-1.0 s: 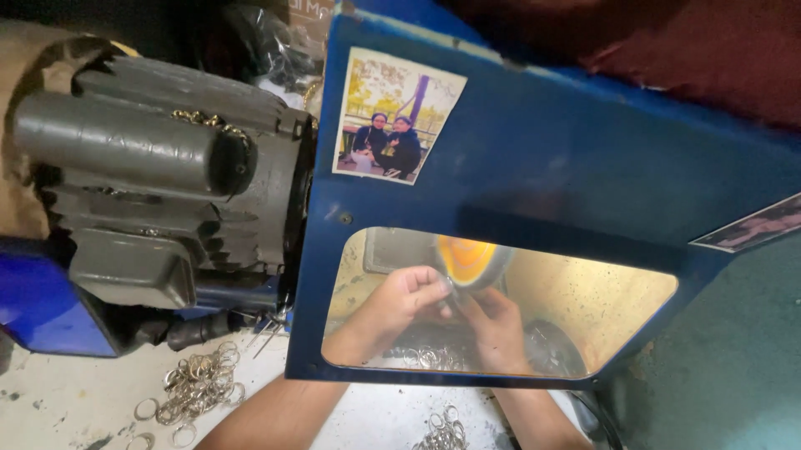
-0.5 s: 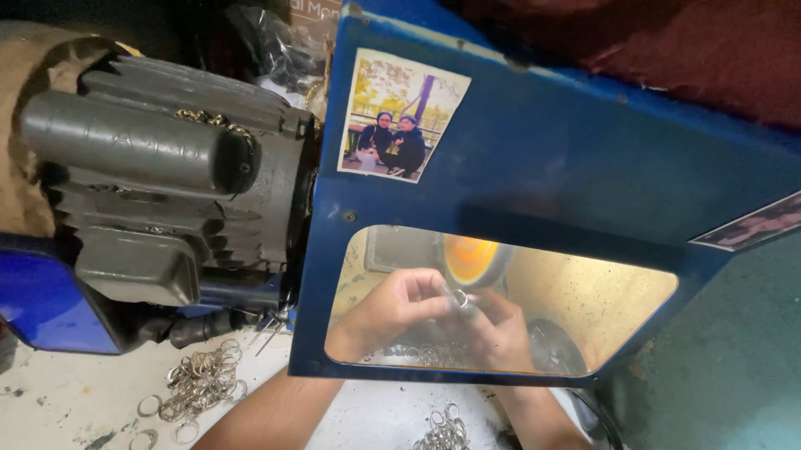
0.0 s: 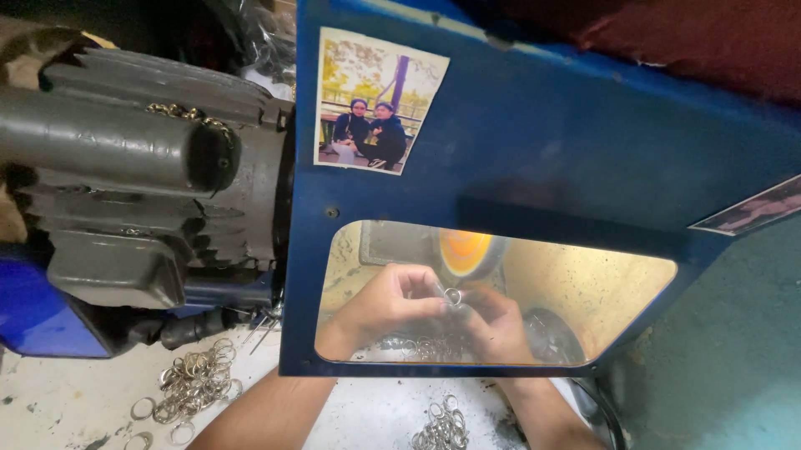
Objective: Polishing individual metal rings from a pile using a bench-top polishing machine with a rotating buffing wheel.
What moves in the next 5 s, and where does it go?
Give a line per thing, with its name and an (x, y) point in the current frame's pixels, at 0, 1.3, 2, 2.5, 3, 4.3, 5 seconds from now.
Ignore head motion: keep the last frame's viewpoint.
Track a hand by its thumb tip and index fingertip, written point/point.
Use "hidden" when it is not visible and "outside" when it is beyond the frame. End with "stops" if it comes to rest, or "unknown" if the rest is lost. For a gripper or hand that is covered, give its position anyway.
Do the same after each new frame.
silver metal ring: (453, 296) (447, 276) (456, 301) (452, 300) (449, 298) (446, 287) (448, 280)
left hand: (454, 306)/(442, 308) (453, 283)/(451, 287) (455, 309)/(450, 307) (456, 317)/(458, 288) (452, 314)/(456, 289) (445, 291)/(446, 287) (448, 281)/(452, 284)
right hand: (451, 305)/(450, 298) (456, 282)/(440, 281) (457, 303)/(450, 299) (461, 314)/(453, 316) (459, 308)/(448, 310) (444, 301)/(442, 285) (449, 290)/(443, 285)

